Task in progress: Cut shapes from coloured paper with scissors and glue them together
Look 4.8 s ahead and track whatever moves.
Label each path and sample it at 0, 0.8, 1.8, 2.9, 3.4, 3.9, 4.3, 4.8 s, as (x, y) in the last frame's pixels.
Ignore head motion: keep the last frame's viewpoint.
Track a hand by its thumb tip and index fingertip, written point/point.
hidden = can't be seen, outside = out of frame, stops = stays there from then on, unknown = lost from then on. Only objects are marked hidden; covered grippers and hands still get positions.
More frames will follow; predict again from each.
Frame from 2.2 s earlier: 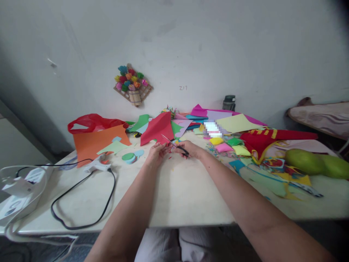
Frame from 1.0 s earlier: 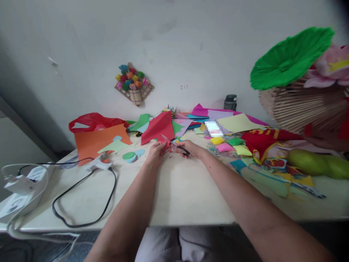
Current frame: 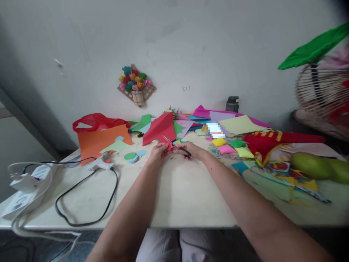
black-handled scissors: (179, 148) (179, 148) (179, 148) (183, 147) (183, 152) stops
small red paper piece: (170, 146) (170, 147) (171, 147) (171, 144) (173, 144) (178, 146) (176, 145) (174, 145)
right hand: (174, 153)/(177, 153) (175, 153)/(178, 153) (173, 152)/(177, 152) (184, 149)/(185, 147) (183, 152)/(183, 146) (179, 143)/(180, 145) stops

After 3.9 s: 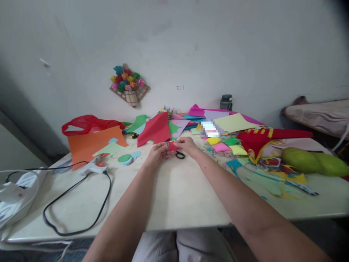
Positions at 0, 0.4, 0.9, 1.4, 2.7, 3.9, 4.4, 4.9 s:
black-handled scissors: (178, 154) (178, 154) (178, 154) (178, 153) (178, 145) (178, 139) (177, 141) (188, 137)
small red paper piece: (172, 146) (171, 145) (169, 145) (164, 145) (162, 145) (167, 146) (167, 146) (161, 146)
left hand: (168, 145)/(168, 144) (170, 147)/(169, 148) (168, 146)/(165, 149) (165, 145)/(161, 147) (161, 144)/(158, 145) (171, 148)/(170, 147) (169, 146)/(169, 148) (164, 143)/(162, 145)
right hand: (173, 144)/(175, 146) (174, 143)/(174, 145) (174, 144)/(173, 146) (179, 151)/(180, 146) (179, 149)/(177, 149) (173, 145)/(175, 139) (173, 148)/(173, 141) (182, 137)/(183, 137)

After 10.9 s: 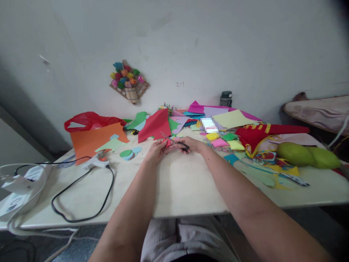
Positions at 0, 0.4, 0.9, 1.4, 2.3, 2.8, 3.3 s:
left hand: (167, 142)/(168, 142) (167, 141)/(166, 141) (166, 140)/(166, 141) (165, 140)/(164, 141) (165, 139)/(162, 142) stops

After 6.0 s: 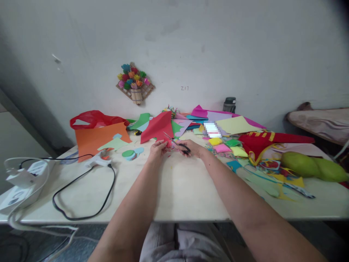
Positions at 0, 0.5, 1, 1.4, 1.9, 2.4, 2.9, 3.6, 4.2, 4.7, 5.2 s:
black-handled scissors: (178, 145) (181, 143) (182, 141) (181, 140) (183, 139) (181, 139) (180, 139) (180, 139) (181, 138) (182, 143) (179, 145)
small red paper piece: (168, 144) (171, 145) (174, 148) (173, 146) (173, 148) (174, 149) (170, 145) (170, 144) (171, 144) (168, 144) (167, 144)
left hand: (168, 143)/(166, 142) (170, 143)/(169, 145) (174, 145)/(172, 146) (173, 145)/(170, 146) (174, 145)/(172, 147) (175, 147)/(173, 147) (171, 144)/(167, 145) (174, 145)/(172, 146) (175, 146)/(173, 147) (170, 141)/(168, 142) (168, 141)/(163, 143)
right hand: (175, 147)/(178, 150) (177, 149)/(177, 145) (176, 145)/(177, 140) (174, 144)/(176, 139) (176, 142)/(180, 137) (177, 144)/(178, 137) (174, 144)/(177, 138) (174, 143)/(177, 137) (175, 143)/(178, 137) (175, 145)/(178, 143) (177, 146)/(179, 151)

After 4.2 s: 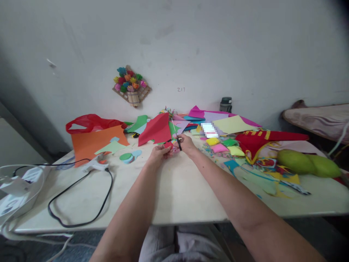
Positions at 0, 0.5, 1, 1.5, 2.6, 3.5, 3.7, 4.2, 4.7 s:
black-handled scissors: (178, 140) (179, 144) (177, 146) (176, 147) (176, 147) (176, 145) (176, 145) stops
left hand: (172, 147)/(170, 149) (167, 143)/(165, 144) (165, 143)/(161, 145) (164, 143)/(161, 145) (164, 144)/(162, 144) stops
right hand: (173, 144)/(175, 139) (172, 146)/(176, 145) (174, 147)/(177, 152) (174, 146)/(177, 152) (173, 147)/(178, 152) (174, 147)/(177, 151) (174, 148)/(176, 151) (172, 148)/(174, 151) (170, 147)/(173, 149)

